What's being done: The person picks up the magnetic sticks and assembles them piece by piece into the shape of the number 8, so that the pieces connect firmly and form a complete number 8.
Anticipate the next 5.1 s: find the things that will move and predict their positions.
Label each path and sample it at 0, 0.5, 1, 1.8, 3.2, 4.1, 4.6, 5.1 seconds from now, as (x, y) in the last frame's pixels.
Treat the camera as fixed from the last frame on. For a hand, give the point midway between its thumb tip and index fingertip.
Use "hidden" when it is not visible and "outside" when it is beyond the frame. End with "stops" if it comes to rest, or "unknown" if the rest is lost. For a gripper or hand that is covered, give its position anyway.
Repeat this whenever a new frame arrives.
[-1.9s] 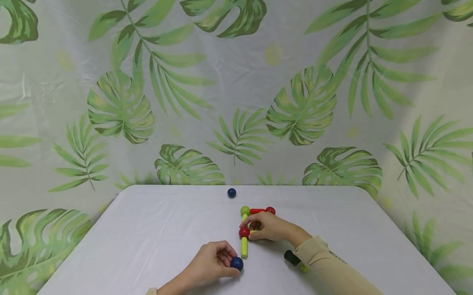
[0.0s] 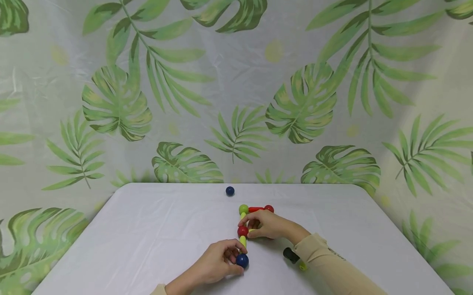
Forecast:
yellow-green magnetic stick: (301, 264) (301, 264) (301, 264) (306, 262) (298, 260) (274, 266) (265, 266) (259, 265)
right hand: (247, 230) (253, 224) (284, 234) (306, 257) (302, 262) (279, 267) (269, 266) (265, 265)

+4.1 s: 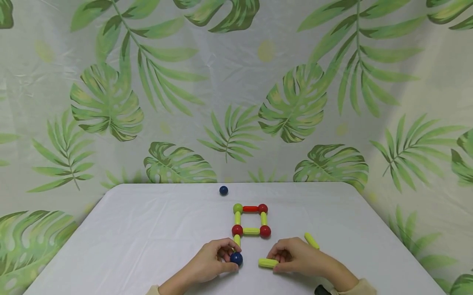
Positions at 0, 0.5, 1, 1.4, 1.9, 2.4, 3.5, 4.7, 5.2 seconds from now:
yellow-green magnetic stick: (268, 263) (259, 264) (254, 263) stops
right hand: (273, 263) (264, 263) (259, 263) (258, 262) (258, 261) (257, 260) (247, 212) (226, 190) (225, 194)

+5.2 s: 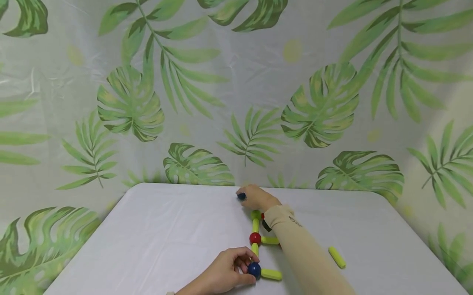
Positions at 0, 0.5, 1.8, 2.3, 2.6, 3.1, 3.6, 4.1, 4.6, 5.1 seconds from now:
blue magnetic ball: (242, 195) (241, 195) (246, 203) (249, 201) (255, 204) (265, 214) (277, 228) (287, 246) (290, 264) (292, 273)
right hand: (243, 198) (243, 196) (247, 204) (250, 202) (257, 204) (267, 214) (278, 228) (288, 246) (292, 264) (293, 272)

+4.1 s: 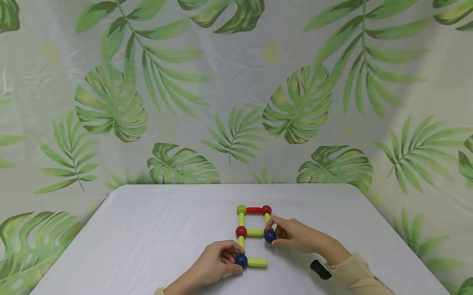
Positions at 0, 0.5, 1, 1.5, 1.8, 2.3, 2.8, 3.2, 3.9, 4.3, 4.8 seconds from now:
blue magnetic ball: (271, 236) (274, 253) (275, 261) stops
left hand: (247, 260) (247, 260) (247, 260) (247, 261) (247, 261) (247, 256) (245, 241) (244, 235) stops
right hand: (271, 236) (276, 253) (277, 260) (276, 262) (276, 263) (277, 261) (292, 244) (306, 239) (318, 243) (318, 239) (314, 234)

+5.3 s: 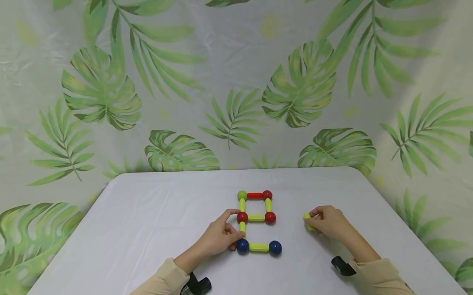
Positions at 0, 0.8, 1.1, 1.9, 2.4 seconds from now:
yellow-green magnetic stick: (308, 222) (286, 226) (280, 227) (276, 229) (274, 229)
right hand: (309, 218) (287, 222) (282, 224) (278, 226) (276, 226)

